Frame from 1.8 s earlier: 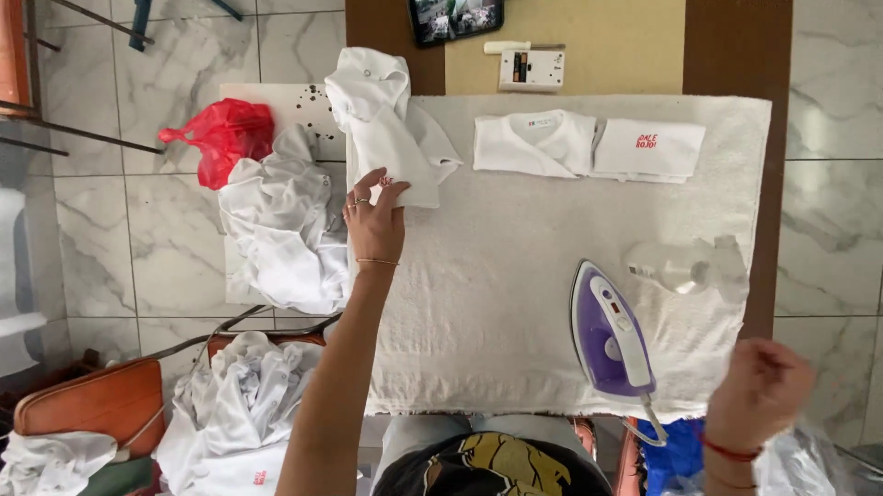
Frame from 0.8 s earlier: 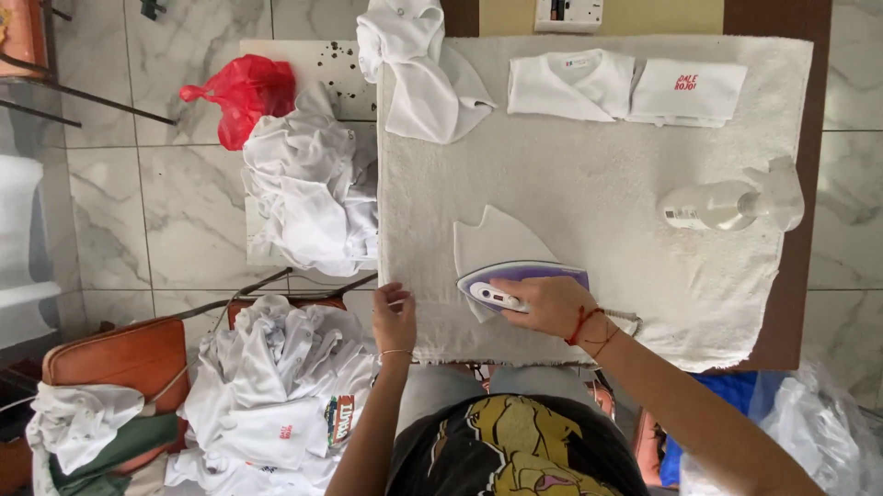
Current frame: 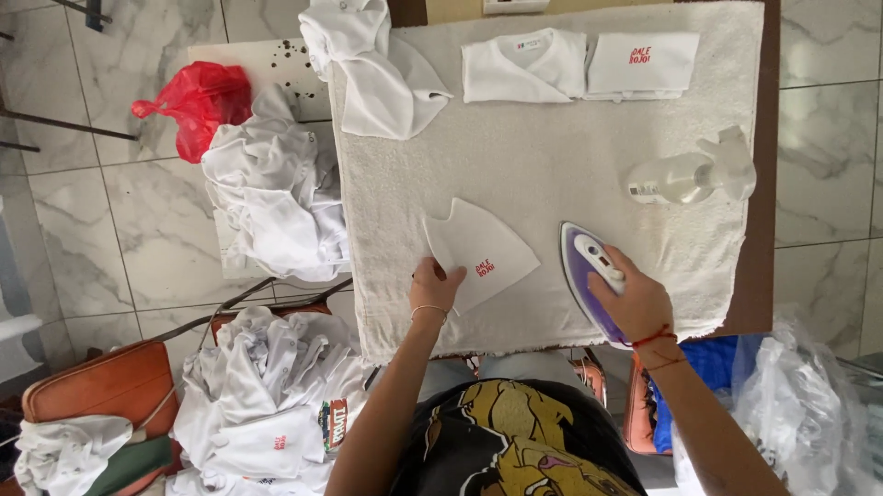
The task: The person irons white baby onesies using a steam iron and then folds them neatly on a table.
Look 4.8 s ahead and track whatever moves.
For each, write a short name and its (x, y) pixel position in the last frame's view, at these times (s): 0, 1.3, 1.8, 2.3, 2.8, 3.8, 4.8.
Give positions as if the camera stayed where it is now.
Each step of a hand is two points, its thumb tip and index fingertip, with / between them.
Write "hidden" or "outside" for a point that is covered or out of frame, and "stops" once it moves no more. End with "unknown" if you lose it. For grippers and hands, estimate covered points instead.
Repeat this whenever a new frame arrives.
purple and white steam iron: (595, 281) (623, 290) stops
white baby hat with red lettering: (480, 256) (655, 58) (641, 70) stops
white baby onesie with teddy bear print: (346, 37) (346, 37) (354, 49) (401, 196) (417, 195) (458, 265) (460, 265)
left hand: (467, 273)/(444, 276) (613, 56)/(590, 36) (380, 106)/(380, 95) (399, 216)/(403, 196) (166, 213)/(178, 194) (478, 345)/(479, 305) (436, 269)/(428, 267)
right hand: (585, 279)/(599, 248) (698, 42)/(701, 28) (875, 137)/(850, 142) (432, 196)/(422, 119) (579, 161)/(617, 127) (511, 261)/(532, 225) (441, 269)/(449, 264)

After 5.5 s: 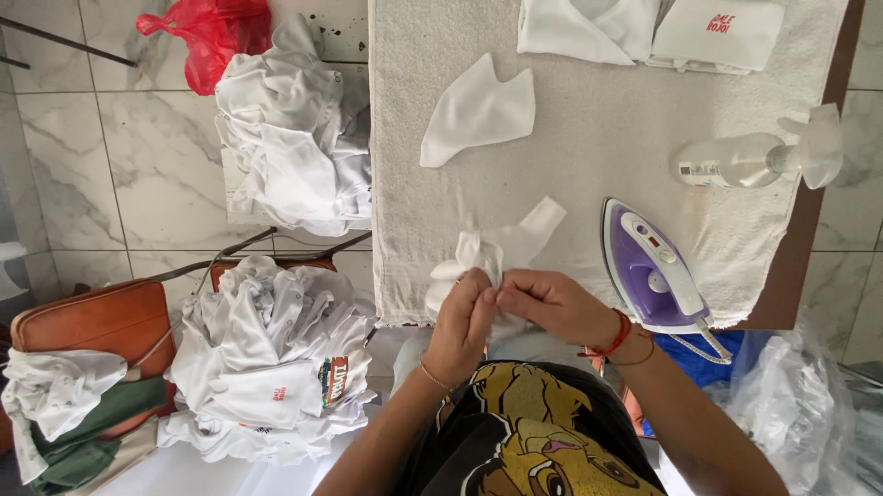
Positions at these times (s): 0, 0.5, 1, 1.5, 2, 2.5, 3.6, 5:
purple and white steam iron: (653, 267) (653, 267) (653, 267) (653, 267) (653, 267) (653, 267) (618, 325) (471, 223)
white baby onesie with teddy bear print: (486, 269) (489, 306) (478, 264) (469, 287) (503, 294) (481, 216) (486, 233) (484, 210)
left hand: (489, 288)/(490, 305) (475, 299)/(476, 322) (416, 302)/(410, 304) (425, 289)/(422, 287) (435, 271)/(415, 254) (508, 301)/(509, 286) (479, 271)/(469, 267) (421, 277)/(413, 275)
right hand: (498, 290)/(517, 313) (520, 299)/(539, 330) (627, 311)/(628, 307) (527, 275)/(540, 264) (602, 256)/(623, 244) (561, 266)/(572, 234) (623, 336)/(661, 300) (449, 217)/(477, 178)

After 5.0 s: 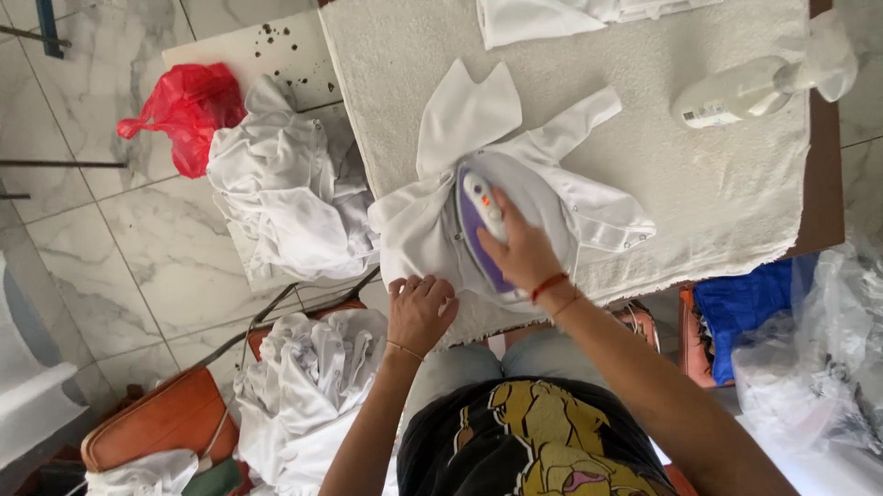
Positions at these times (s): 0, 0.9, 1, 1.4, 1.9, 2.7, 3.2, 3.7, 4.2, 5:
purple and white steam iron: (487, 230) (532, 250) (522, 257) (507, 265) (531, 269) (481, 231) (491, 239) (557, 239) (726, 249) (716, 230)
white baby onesie with teddy bear print: (497, 214) (511, 221) (509, 219) (510, 220) (514, 223) (512, 217) (503, 221) (509, 230) (518, 223) (522, 228)
left hand: (454, 297)/(446, 298) (539, 323)/(538, 325) (533, 332)/(533, 335) (498, 338)/(498, 334) (499, 335)/(498, 332) (427, 221)/(405, 208) (381, 261)/(385, 261) (408, 286)/(387, 291) (554, 266)/(555, 233) (473, 195)/(499, 172)
right hand: (468, 234)/(483, 187) (523, 272)/(518, 225) (512, 284)/(510, 237) (495, 288)/(494, 239) (519, 286)/(526, 243) (465, 229)/(478, 196) (477, 238)/(486, 203) (557, 232)/(566, 197) (744, 245)/(761, 209) (667, 215)/(688, 195)

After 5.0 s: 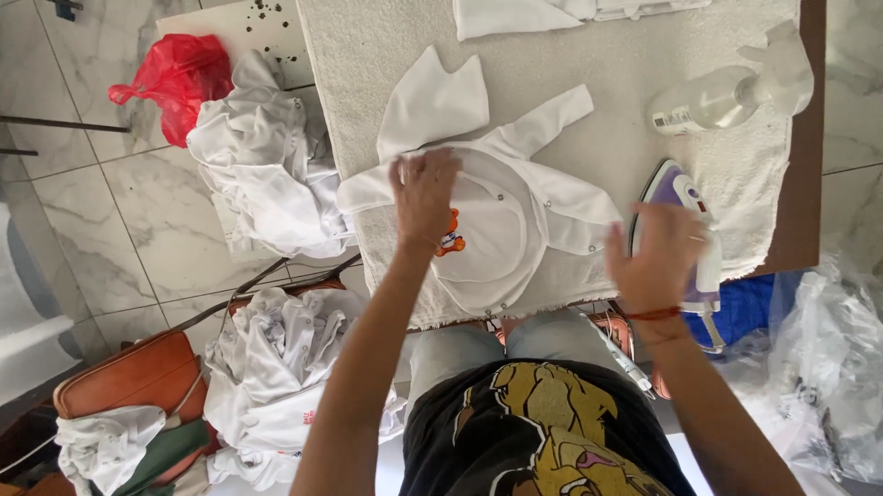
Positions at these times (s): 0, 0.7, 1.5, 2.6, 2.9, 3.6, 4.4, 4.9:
clear spray bottle: (727, 96) (727, 96) (727, 96) (633, 325) (617, 317) (671, 129) stops
white baby onesie with teddy bear print: (483, 220) (551, 175) (437, 194) (435, 197) (439, 198) (433, 191) (436, 184) (434, 182)
left hand: (432, 182)/(458, 162) (429, 171)/(362, 161) (490, 286)/(510, 265) (483, 269)/(470, 268) (358, 363)/(352, 349) (539, 207)/(536, 186) (553, 178)/(546, 180) (555, 187)/(550, 183)
right hand: (619, 219)/(640, 199) (775, 166)/(725, 162) (726, 115)/(827, 97) (576, 300)/(587, 269) (573, 304)/(572, 267) (670, 175)/(697, 165) (568, 199)/(575, 200) (568, 200)/(564, 183)

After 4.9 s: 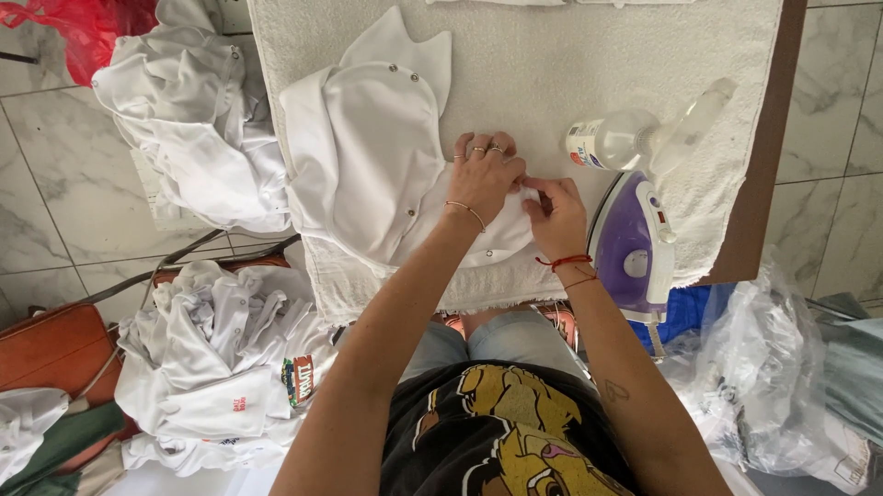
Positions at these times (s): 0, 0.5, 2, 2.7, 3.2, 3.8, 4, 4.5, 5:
purple and white steam iron: (635, 247) (635, 247) (635, 247) (570, 254) (477, 231) (477, 222) (485, 225) (470, 248) (451, 267)
clear spray bottle: (640, 138) (640, 138) (690, 173) (678, 132) stops
white baby onesie with teddy bear print: (386, 165) (393, 168) (392, 176) (378, 183) (357, 187) (351, 181) (355, 181) (367, 186) (366, 187)
left hand: (516, 183)/(512, 179) (477, 201)/(474, 192) (484, 279)/(481, 243) (479, 282)/(486, 283) (473, 290)/(478, 288) (379, 275)/(389, 255) (383, 287)/(390, 284) (336, 295)/(342, 295) (345, 282)/(363, 273)
right hand: (528, 200)/(526, 181) (587, 170)/(616, 179) (711, 160)/(743, 129) (548, 258)/(578, 221) (476, 275)/(438, 247) (468, 251)/(449, 212) (475, 251)/(455, 207) (461, 287)/(432, 256) (432, 302)/(408, 267)

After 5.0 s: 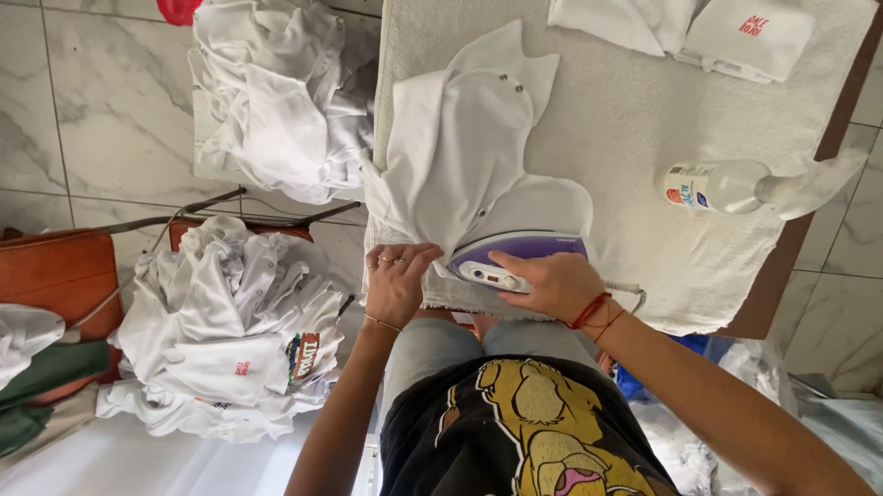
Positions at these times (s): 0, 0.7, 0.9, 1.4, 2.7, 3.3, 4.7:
purple and white steam iron: (519, 265) (598, 264) (595, 285) (607, 245) (550, 269) (537, 258) (802, 334)
white baby onesie with teddy bear print: (462, 172) (472, 174) (472, 176) (479, 174) (476, 179) (475, 178) (519, 378)
left hand: (421, 257)/(439, 252) (470, 278)/(482, 273) (475, 283)/(484, 284) (481, 277)/(482, 282) (459, 277)/(452, 271) (445, 271)/(439, 268) (474, 443)/(460, 459)
right hand: (502, 293)/(489, 254) (582, 284)/(594, 241) (579, 308)/(583, 266) (591, 268)/(589, 233) (536, 304)/(513, 265) (517, 291)/(497, 255) (560, 320)/(555, 291)

